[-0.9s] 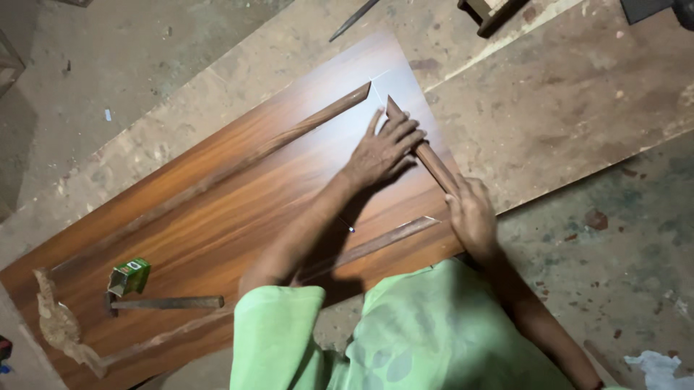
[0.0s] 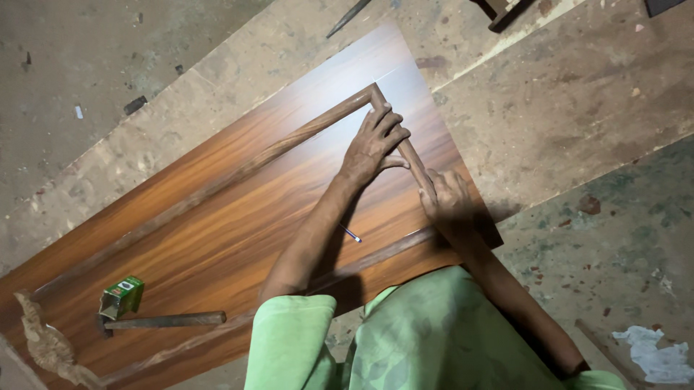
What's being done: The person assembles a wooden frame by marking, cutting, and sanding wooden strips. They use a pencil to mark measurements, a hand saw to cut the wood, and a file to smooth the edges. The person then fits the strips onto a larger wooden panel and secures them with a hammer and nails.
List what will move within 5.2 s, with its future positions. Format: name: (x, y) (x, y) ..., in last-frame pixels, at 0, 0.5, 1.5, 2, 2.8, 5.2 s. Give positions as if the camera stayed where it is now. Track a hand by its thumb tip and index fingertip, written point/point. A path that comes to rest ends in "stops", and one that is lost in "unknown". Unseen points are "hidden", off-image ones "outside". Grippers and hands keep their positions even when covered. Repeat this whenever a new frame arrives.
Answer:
short wooden strip: (406, 149) (382, 170) (390, 146) (418, 179) stops
small green box of nails: (121, 297) (121, 297) (121, 297) (121, 293) (120, 289) (314, 209)
small pencil: (351, 233) (351, 233) (351, 233) (295, 223) (221, 255) (225, 263)
left hand: (406, 168)/(405, 135) (386, 185)/(381, 151) (389, 152)/(382, 118) (338, 236)/(331, 223) (149, 275)/(108, 275) (311, 223)/(303, 216)
right hand: (423, 192)/(428, 171) (470, 225)/(473, 210) (441, 197)/(440, 186) (414, 193)/(411, 179) (256, 249)/(235, 242) unknown

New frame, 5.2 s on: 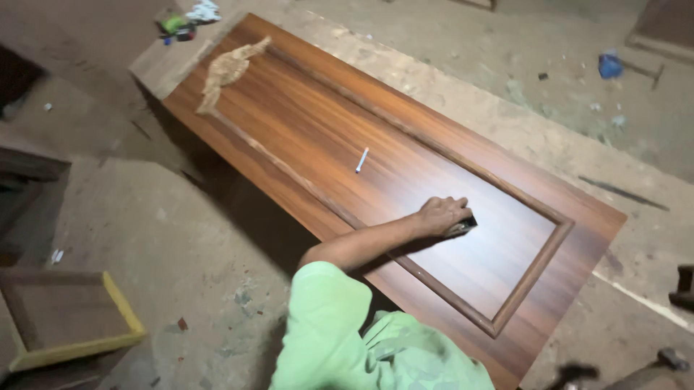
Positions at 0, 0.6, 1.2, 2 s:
small green box of nails: (462, 223) (465, 246) (455, 247) (455, 247)
left hand: (466, 226)/(466, 217) (483, 245)/(482, 237) (527, 276)/(534, 278) (578, 252)/(578, 253)

